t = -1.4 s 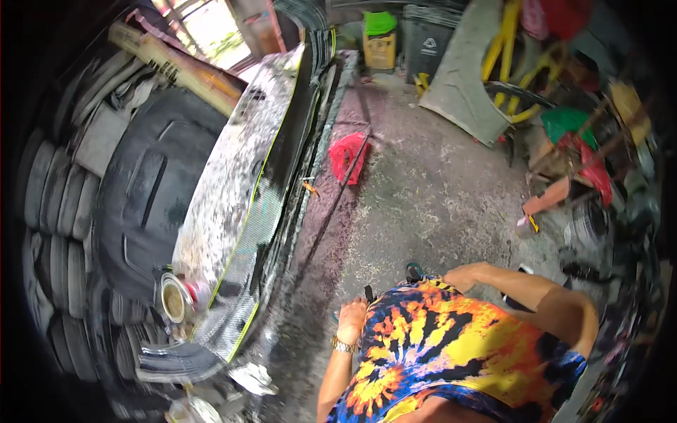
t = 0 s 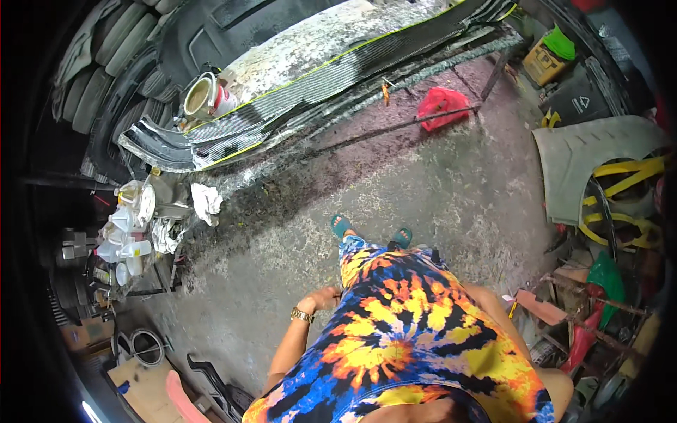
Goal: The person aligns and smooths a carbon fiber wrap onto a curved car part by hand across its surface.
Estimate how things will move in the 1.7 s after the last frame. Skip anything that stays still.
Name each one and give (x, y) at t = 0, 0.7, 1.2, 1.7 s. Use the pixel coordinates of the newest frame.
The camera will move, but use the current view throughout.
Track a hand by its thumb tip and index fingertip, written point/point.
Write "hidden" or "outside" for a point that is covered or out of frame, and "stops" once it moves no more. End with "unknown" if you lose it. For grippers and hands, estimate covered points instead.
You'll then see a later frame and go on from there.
left hand: (342, 304)/(340, 299) (321, 283)/(315, 279) (310, 266)/(312, 262) (237, 185)/(237, 169)
right hand: (444, 294)/(446, 296) (431, 284)/(430, 270) (387, 221)/(387, 209) (262, 139)/(263, 136)

